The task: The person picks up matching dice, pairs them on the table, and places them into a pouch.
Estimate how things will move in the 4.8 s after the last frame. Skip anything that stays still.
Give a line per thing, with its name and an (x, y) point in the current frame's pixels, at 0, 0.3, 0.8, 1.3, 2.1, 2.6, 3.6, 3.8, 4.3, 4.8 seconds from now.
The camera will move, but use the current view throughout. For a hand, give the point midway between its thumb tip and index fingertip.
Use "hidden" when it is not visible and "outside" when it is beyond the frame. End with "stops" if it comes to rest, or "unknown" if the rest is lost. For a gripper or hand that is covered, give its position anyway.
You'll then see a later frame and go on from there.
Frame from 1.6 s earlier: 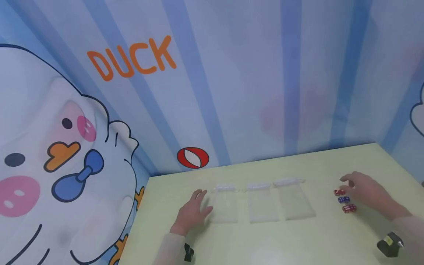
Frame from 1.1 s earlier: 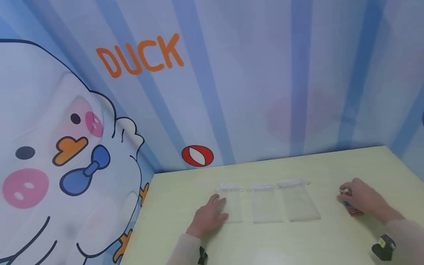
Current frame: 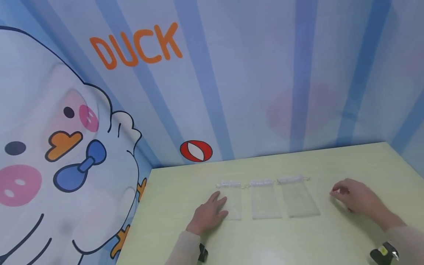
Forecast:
red die: (334, 192) (324, 201) (305, 224) (302, 229) stops
red die: (348, 191) (348, 191) (348, 191) (348, 191) (348, 191) (347, 189) (345, 186) (341, 187) (323, 211) (310, 229)
right hand: (322, 188) (312, 198) (295, 220) (291, 225) (338, 183) (336, 184) (331, 184) (328, 186) (311, 208) (300, 224)

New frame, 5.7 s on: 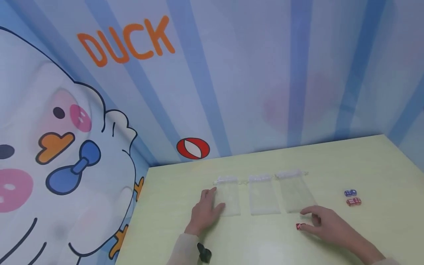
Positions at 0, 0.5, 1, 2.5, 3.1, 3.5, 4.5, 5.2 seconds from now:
red die: (304, 225) (304, 226) hidden hidden hidden (304, 225) (277, 204) (266, 229)
sheer white drawstring pouch: (228, 197) (229, 199) (232, 201) (263, 221) stops
left hand: (219, 191) (216, 195) (219, 196) (245, 202) (243, 205) (244, 207) (246, 209) (247, 209)
right hand: (292, 215) (297, 209) (288, 210) (267, 209) (278, 205) (296, 218) (271, 201) (261, 200)

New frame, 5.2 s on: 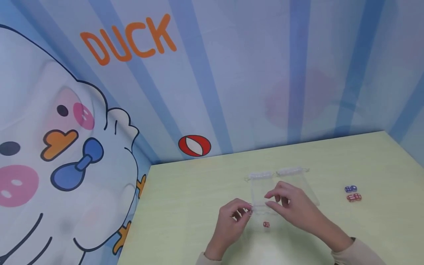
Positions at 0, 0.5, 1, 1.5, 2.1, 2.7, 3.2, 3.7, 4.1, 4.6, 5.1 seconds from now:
red die: (299, 221) (299, 221) (299, 221) (299, 221) (300, 221) (299, 219) (291, 212) (275, 208) (263, 211) (258, 229) (258, 230)
red die: (266, 225) (268, 229) (268, 228) (268, 229) (269, 229) (269, 229) (269, 228) (269, 229) (268, 229) (276, 229) (275, 229)
right hand: (261, 196) (273, 195) (286, 198) (291, 207) (291, 214) (290, 215) (283, 208) (269, 205) (259, 206) (266, 204) (277, 212)

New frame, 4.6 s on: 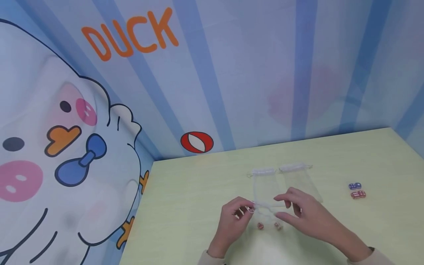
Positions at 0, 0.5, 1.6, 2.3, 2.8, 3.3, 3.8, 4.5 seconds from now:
red die: (260, 226) (261, 227) (262, 227) (261, 228) (261, 229) (261, 229) (235, 209) (226, 201)
red die: (278, 226) (277, 226) (279, 230) (278, 231) (279, 232) (278, 232) (249, 208) (238, 199)
sheer white drawstring pouch: (268, 218) (269, 218) (270, 218) (268, 219) (269, 217) (270, 215) (241, 195) (234, 188)
left hand: (250, 202) (250, 202) (236, 200) (231, 202) (242, 208) (255, 209) (230, 193) (222, 185)
right hand: (268, 202) (279, 209) (297, 201) (302, 203) (296, 204) (290, 203) (301, 206) (311, 209)

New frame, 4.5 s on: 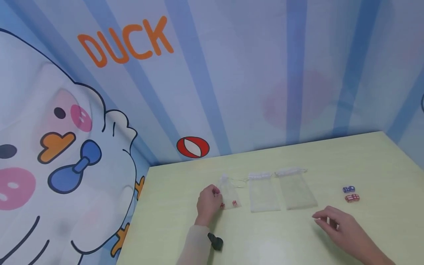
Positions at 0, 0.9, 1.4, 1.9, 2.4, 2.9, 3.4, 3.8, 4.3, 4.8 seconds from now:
sheer white drawstring pouch: (229, 193) (228, 183) (227, 190) stops
blue die: (346, 190) (346, 190) (346, 190) (346, 190) (346, 190) (346, 190) (346, 187) (345, 187) (341, 187) (327, 192)
left hand: (218, 190) (233, 182) (230, 178) (251, 187) (255, 195) stops
right hand: (306, 212) (315, 210) (318, 212) (324, 208) (337, 186) (336, 183) (335, 183) (333, 184) (330, 184) (317, 189)

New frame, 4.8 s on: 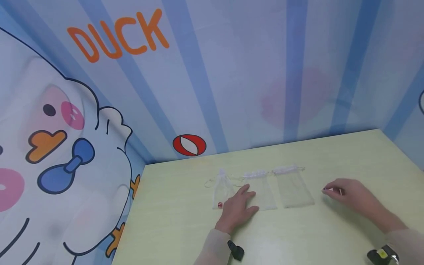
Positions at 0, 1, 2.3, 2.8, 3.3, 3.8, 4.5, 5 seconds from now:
blue die: (325, 191) (291, 218) (289, 223) stops
blue die: (349, 186) (349, 186) (349, 186) (349, 186) (349, 186) (349, 187) (347, 184) (326, 194)
right hand: (315, 187) (283, 213) (289, 203) (313, 185) (334, 178) (337, 180) (335, 180) (315, 190)

